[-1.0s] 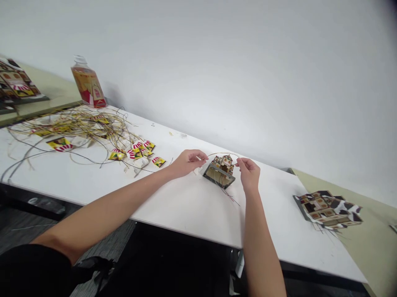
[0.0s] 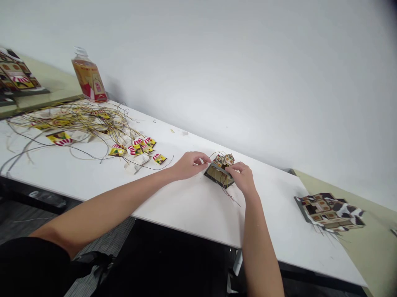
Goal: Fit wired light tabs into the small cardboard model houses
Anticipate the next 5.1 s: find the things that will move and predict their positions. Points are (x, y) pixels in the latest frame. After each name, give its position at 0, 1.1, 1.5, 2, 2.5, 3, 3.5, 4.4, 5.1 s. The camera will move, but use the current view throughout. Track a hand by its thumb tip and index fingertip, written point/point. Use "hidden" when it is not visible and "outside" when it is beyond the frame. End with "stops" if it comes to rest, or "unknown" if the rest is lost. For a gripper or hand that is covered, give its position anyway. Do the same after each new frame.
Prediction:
striped yellow wired light tab: (198, 163) hidden hidden hidden (206, 166) (208, 163) (207, 161) (213, 160) (232, 155)
left hand: (209, 164)/(210, 164) (206, 162)/(212, 158) (205, 161)/(212, 160) (204, 165)/(215, 164) (212, 174)/(212, 149) (210, 172)/(211, 151) (212, 169)/(212, 155) (212, 168)/(213, 153) (210, 172)/(216, 157)
right hand: (226, 166)/(226, 171) (231, 162)/(233, 171) (229, 163)/(224, 160) (219, 165)/(217, 164) (222, 161)/(219, 163) (224, 160)/(223, 163) (222, 163)/(223, 161) (217, 165)/(216, 160) (237, 157)/(236, 159)

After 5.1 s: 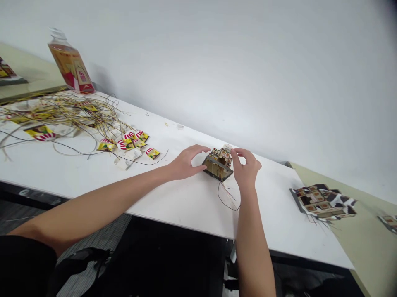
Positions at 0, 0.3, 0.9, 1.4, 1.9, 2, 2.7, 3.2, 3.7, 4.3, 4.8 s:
striped yellow wired light tab: (228, 148) (234, 149) (225, 155) (224, 158) stops
right hand: (233, 150)/(232, 153) (241, 150)/(238, 153) (230, 155)/(229, 159) (228, 161)/(228, 163) (224, 162)/(221, 160) (223, 163)/(219, 161) (233, 159)/(228, 152) (232, 159)/(226, 163) (232, 153)/(226, 162) (237, 153)/(225, 160) (234, 153)/(231, 151)

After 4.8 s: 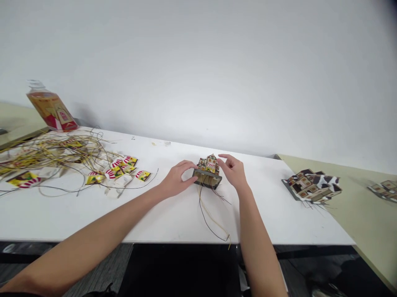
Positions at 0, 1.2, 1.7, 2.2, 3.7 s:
cardboard model house: (208, 172) (199, 164) (200, 160) (200, 160) (195, 161)
striped yellow wired light tab: (211, 167) (202, 165) (201, 168) (200, 169) (197, 171)
right hand: (219, 160)/(218, 158) (210, 159)/(208, 169) (209, 164)/(211, 156) (203, 169)/(211, 150) (199, 176)/(201, 157)

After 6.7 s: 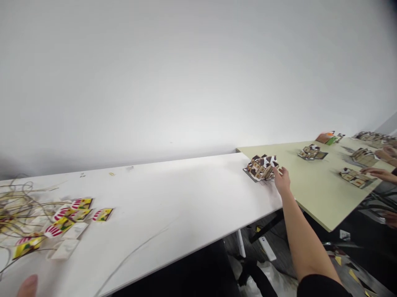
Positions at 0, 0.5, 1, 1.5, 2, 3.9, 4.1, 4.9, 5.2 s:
cardboard model house: (269, 167) (274, 166) (241, 175) (183, 190) (161, 199) stops
striped yellow wired light tab: hidden hidden hidden hidden hidden hidden (87, 178) (184, 139) (187, 136)

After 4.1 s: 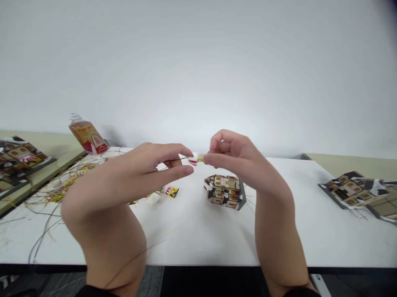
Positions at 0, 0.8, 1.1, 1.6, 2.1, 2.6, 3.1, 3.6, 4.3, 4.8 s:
striped yellow wired light tab: (197, 159) (288, 130) (297, 127) (308, 123) (289, 127) (288, 127) (287, 128) (282, 132) (269, 147) (258, 160)
right hand: (203, 157)/(214, 156) (300, 123)/(304, 126) (314, 119)/(312, 124) (325, 116)/(324, 122) (302, 118)/(307, 125) (301, 118)/(305, 125) (299, 120)/(303, 125) (293, 123)/(296, 127) (274, 140)/(276, 141) (257, 153)/(262, 152)

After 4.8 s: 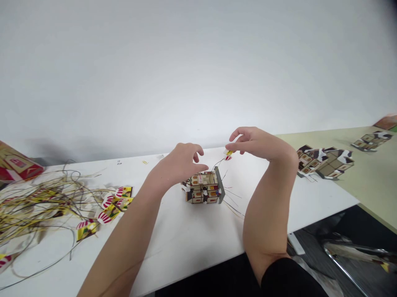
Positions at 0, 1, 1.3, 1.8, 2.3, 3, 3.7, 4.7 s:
striped yellow wired light tab: (228, 154) (214, 168) (217, 172) (210, 176) (211, 175) (210, 177) stops
left hand: (209, 168)/(203, 159) (218, 177)/(210, 172) (221, 183)/(216, 173) (209, 186)/(206, 176) (214, 182)/(209, 171) (208, 181)/(207, 177) (210, 181)/(207, 177) (195, 203)/(196, 180)
right hand: (227, 147)/(232, 144) (215, 147)/(223, 151) (215, 146)/(223, 150) (216, 145)/(224, 150) (216, 145)/(224, 150) (216, 146)/(224, 150) (217, 146)/(225, 149) (219, 146)/(226, 149)

